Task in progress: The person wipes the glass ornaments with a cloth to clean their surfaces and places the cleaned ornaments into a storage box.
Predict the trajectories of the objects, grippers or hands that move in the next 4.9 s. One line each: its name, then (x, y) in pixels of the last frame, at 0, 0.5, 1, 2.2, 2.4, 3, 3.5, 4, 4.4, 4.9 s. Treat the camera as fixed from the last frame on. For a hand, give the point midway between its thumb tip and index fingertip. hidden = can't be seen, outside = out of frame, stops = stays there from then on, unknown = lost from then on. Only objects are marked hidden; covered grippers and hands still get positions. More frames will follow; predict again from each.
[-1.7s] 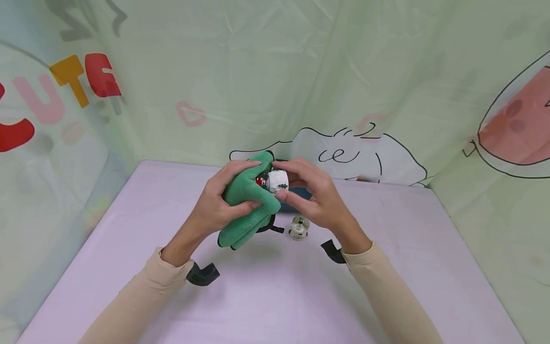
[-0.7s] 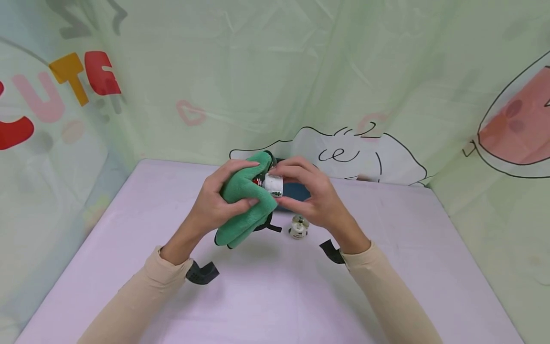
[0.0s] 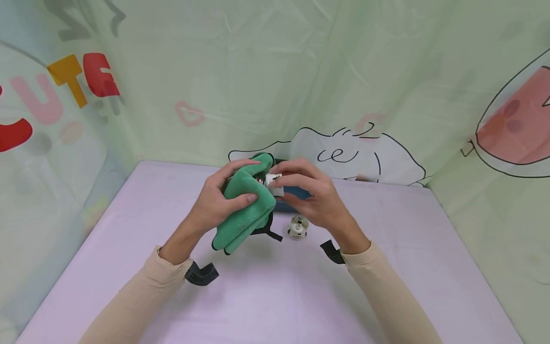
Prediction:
right hand: (289, 190) (286, 190) (286, 188) (286, 188) (286, 188) (284, 184) (281, 185) stops

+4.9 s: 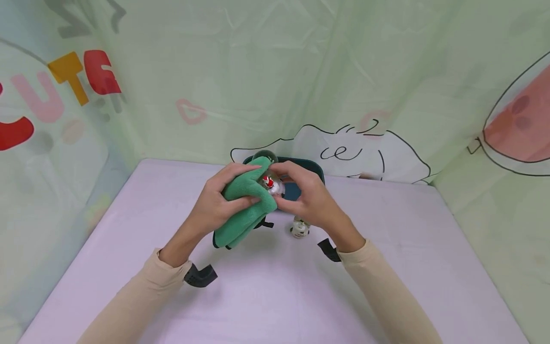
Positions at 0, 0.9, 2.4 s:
green cleaning cloth: (244, 204) (222, 207) (192, 216)
small Santa snow globe with white base: (272, 184) (277, 173) (286, 175)
left hand: (271, 183) (249, 183) (218, 195)
right hand: (282, 184) (288, 170) (298, 174)

